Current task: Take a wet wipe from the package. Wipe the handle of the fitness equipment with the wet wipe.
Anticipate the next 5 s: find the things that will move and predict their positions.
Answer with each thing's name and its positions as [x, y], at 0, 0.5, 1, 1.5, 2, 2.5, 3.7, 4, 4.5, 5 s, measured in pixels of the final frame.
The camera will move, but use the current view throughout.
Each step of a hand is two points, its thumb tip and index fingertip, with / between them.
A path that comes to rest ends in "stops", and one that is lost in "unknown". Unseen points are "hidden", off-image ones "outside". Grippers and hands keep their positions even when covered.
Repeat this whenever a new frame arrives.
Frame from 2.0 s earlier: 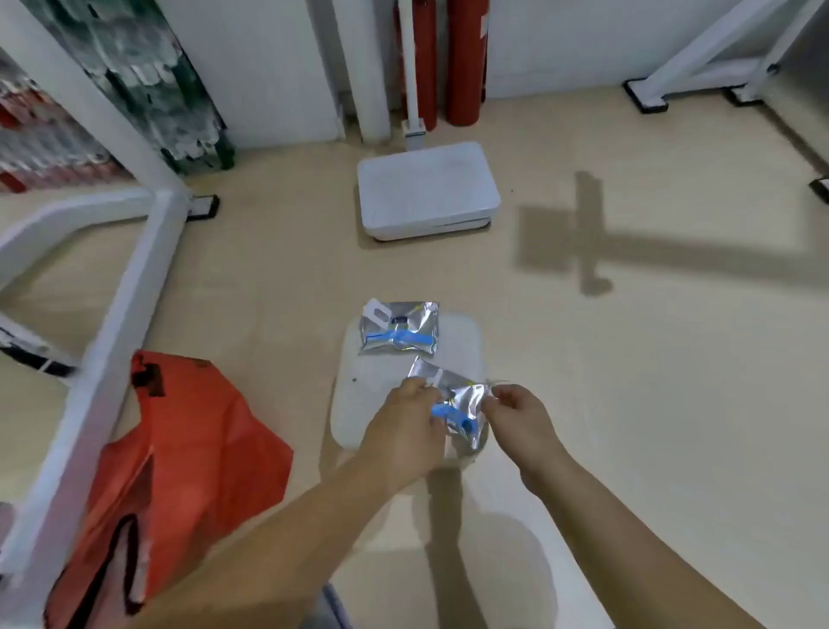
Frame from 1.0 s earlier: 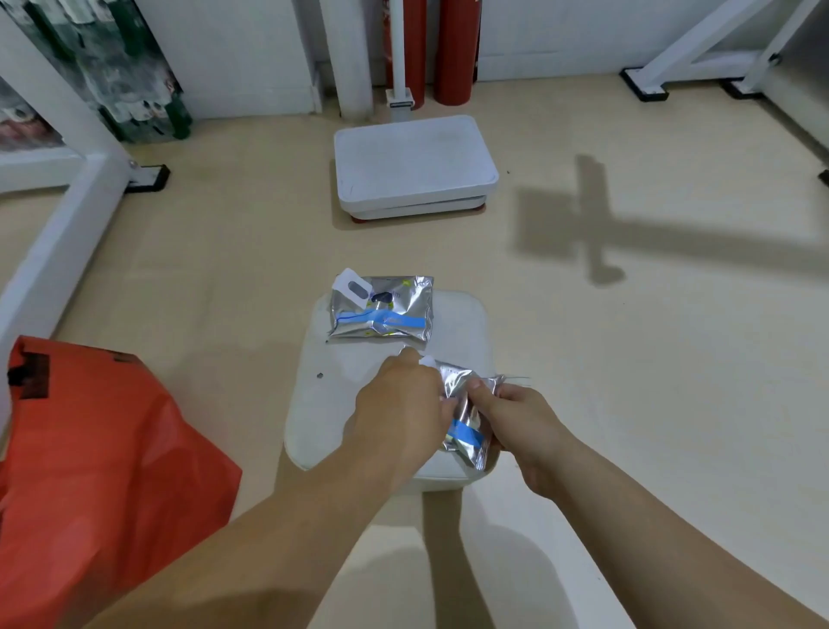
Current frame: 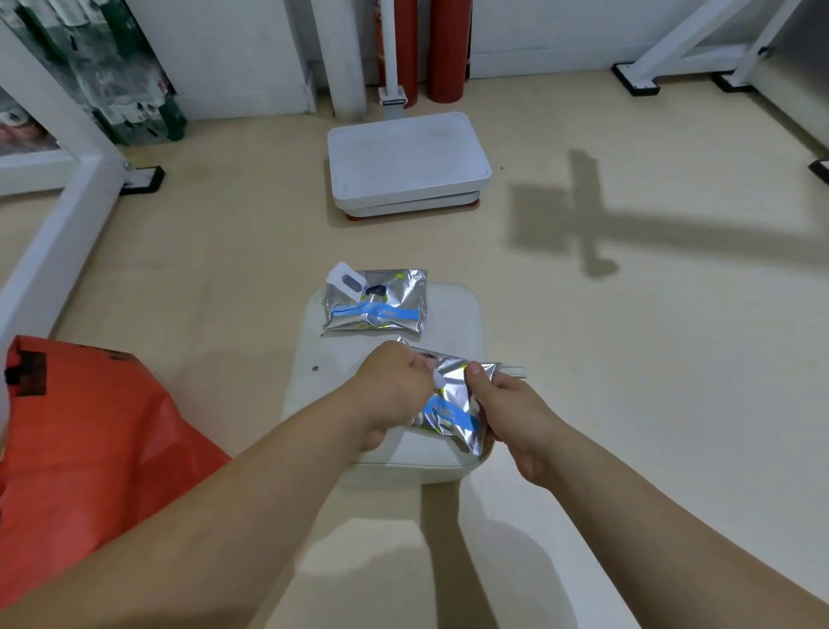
white wet wipe: hidden [439, 372] [419, 346] outside hidden hidden hidden hidden hidden hidden
left hand: [425, 362]/[438, 388] [452, 388]/[435, 369] [425, 301]/[412, 312] outside unknown
right hand: [468, 361]/[455, 393] [458, 364]/[449, 383] [464, 360]/[463, 385] outside/[770, 35] unknown

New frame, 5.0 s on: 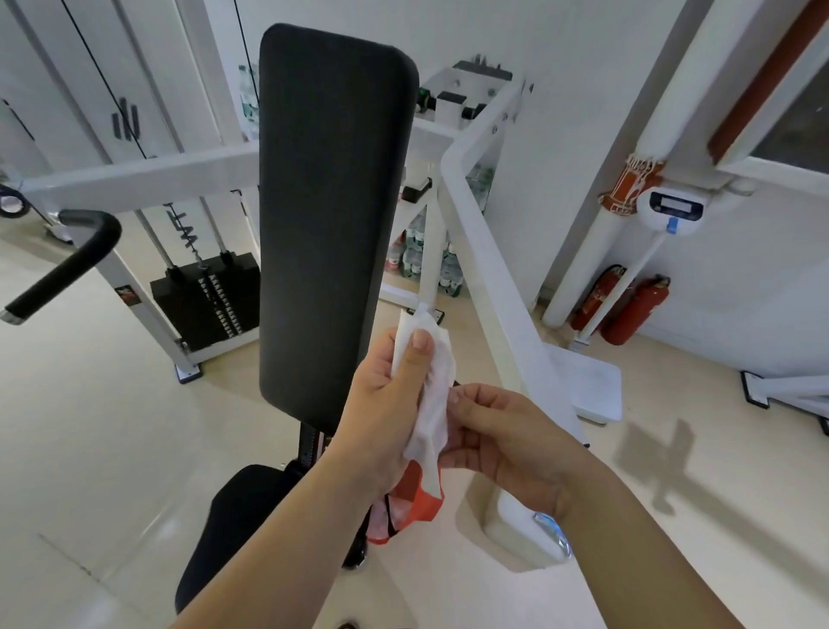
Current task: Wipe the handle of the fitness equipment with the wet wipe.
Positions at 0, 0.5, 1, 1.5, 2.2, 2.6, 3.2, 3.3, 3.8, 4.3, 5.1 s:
white wet wipe: [429, 393] [401, 398] [405, 372] [401, 357] [424, 374] [417, 377] [422, 384] [424, 381] [427, 383] [488, 433] [464, 402]
left hand: [427, 325]/[437, 340] [382, 328]/[390, 341] [498, 403]/[482, 393] [422, 386]/[444, 388] [440, 401]/[455, 407] [453, 411]/[459, 412] [448, 419]/[462, 421] [456, 416]/[468, 419] [459, 418]/[469, 419] [459, 443]/[465, 425] [431, 381]/[439, 386]
right hand: [447, 394]/[429, 410] [499, 391]/[495, 399] [516, 372]/[517, 383] [514, 370]/[517, 383] [527, 371]/[545, 351] [519, 365]/[540, 357] [516, 365]/[538, 354] [517, 365]/[539, 355] [518, 363]/[536, 357] [517, 364]/[537, 355] [518, 360]/[540, 346]

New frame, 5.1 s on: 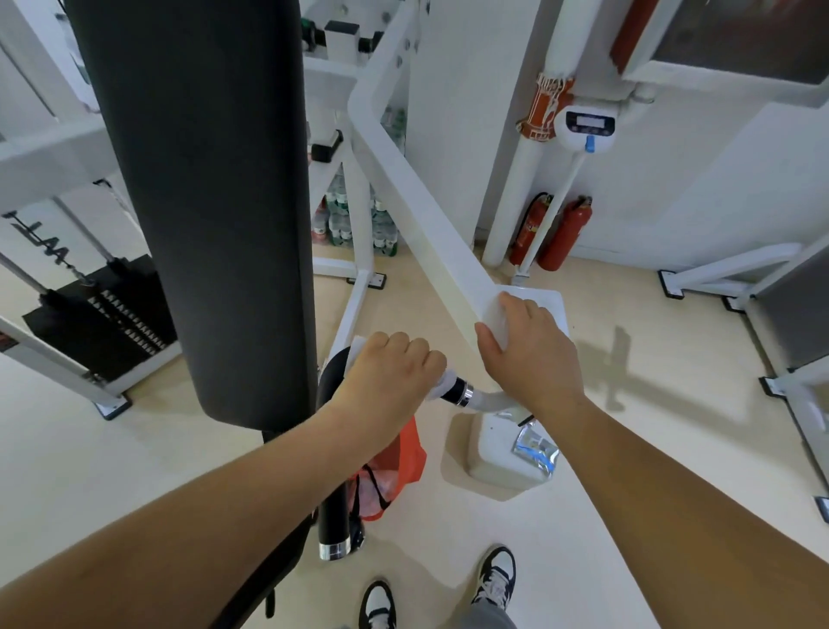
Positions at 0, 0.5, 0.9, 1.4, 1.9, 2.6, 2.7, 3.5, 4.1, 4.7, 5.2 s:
white wet wipe: [438, 381] [420, 374] [415, 365] [396, 352] [376, 349] [342, 391] [340, 397] [333, 439] [333, 457] [342, 460] [338, 449]
left hand: [397, 367]/[407, 371] [374, 372]/[393, 365] [387, 369]/[393, 355] [406, 396]/[389, 370] [394, 384]/[385, 366] [347, 433]/[307, 368] [366, 424]/[297, 369] [362, 432]/[347, 438] [362, 446]/[344, 460] [384, 435]/[359, 433] [376, 436]/[350, 440]
right hand: [485, 322]/[504, 301] [485, 322]/[505, 305] [490, 337]/[499, 323] [469, 357]/[490, 313] [473, 356]/[492, 312] stops

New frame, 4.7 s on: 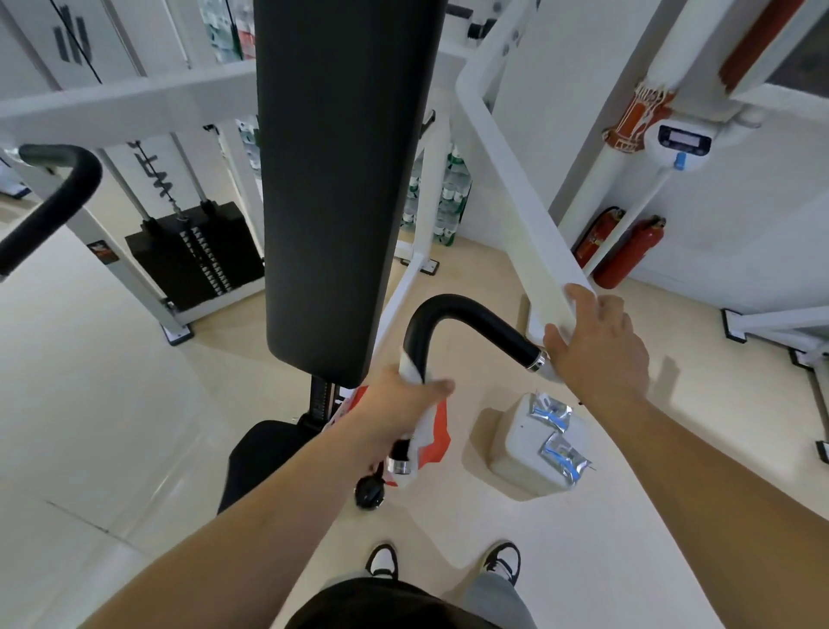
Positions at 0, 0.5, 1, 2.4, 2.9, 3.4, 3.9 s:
white wet wipe: [414, 396] [411, 387] [414, 385] [475, 316] [478, 310] [535, 359] [461, 310]
left hand: [459, 380]/[431, 378] [450, 380]/[420, 384] [436, 406]/[414, 366] [511, 358]/[528, 350] [450, 307]/[456, 304] [500, 358]/[535, 337] [516, 340]/[521, 336]
right hand: [554, 331]/[574, 295] [554, 330]/[574, 294] [555, 330]/[575, 294] [565, 317]/[577, 286] [560, 319]/[574, 278] [566, 313]/[575, 278] [567, 307]/[576, 275]

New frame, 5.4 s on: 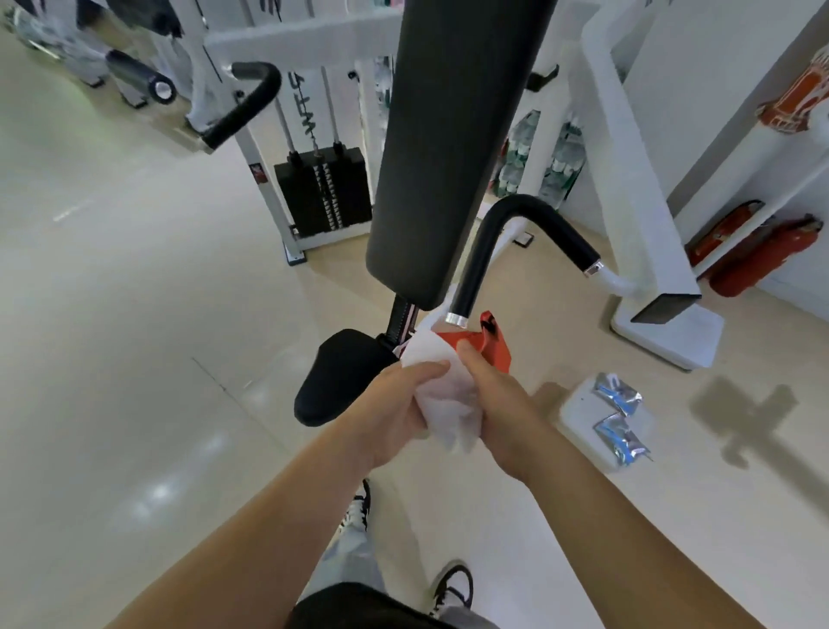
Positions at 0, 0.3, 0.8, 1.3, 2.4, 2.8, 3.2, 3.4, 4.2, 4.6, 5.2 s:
white wet wipe: [444, 389] [331, 368] [167, 269] [211, 148] outside [256, 78] [252, 77] [252, 73] [246, 80] [252, 78] [244, 83]
left hand: [444, 367]/[450, 366] [313, 343]/[337, 343] [159, 233]/[181, 235] [187, 116]/[200, 97] [230, 25]/[244, 14] [238, 45]/[253, 29] stops
right hand: [452, 342]/[443, 361] [333, 332]/[339, 339] [200, 232]/[208, 269] [252, 124]/[240, 135] outside [230, 87]/[256, 76] [239, 77]/[246, 74] [215, 97]/[251, 76] [252, 87]/[251, 84] [222, 103]/[251, 77] [249, 85]/[252, 85]

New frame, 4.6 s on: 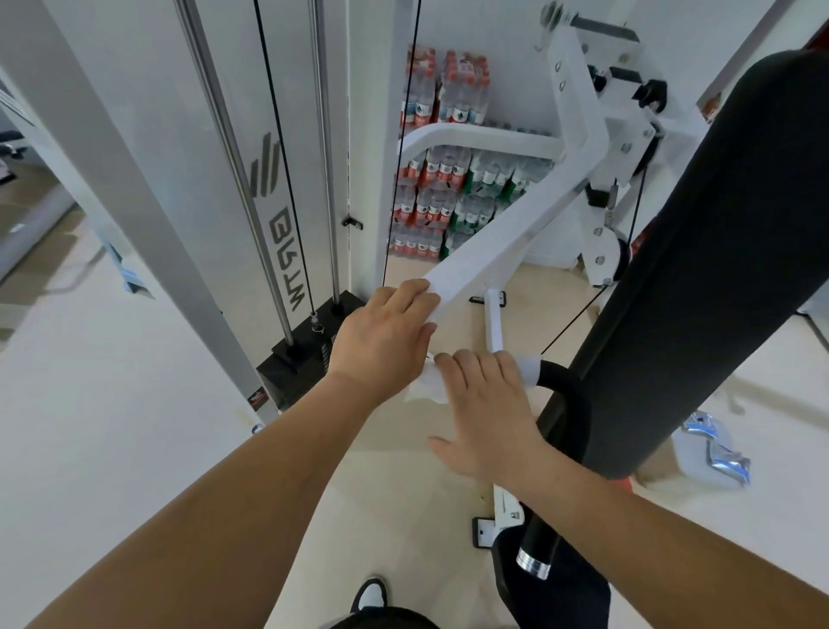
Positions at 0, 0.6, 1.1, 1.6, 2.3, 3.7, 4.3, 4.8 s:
white wet wipe: [469, 375] [435, 379] [447, 377] [435, 381] [450, 376] [473, 376] [496, 374] [505, 380]
left hand: [425, 325]/[428, 298] [424, 325]/[426, 300] [426, 323]/[427, 297] [428, 326]/[428, 299] [414, 338]/[427, 302] stops
right hand: [435, 437]/[450, 367] [454, 382]/[461, 381] [461, 379]/[462, 372] [459, 378]/[462, 375] [472, 381]/[467, 381] [499, 387]/[501, 378] [503, 404]/[510, 386] [500, 416]/[526, 364]

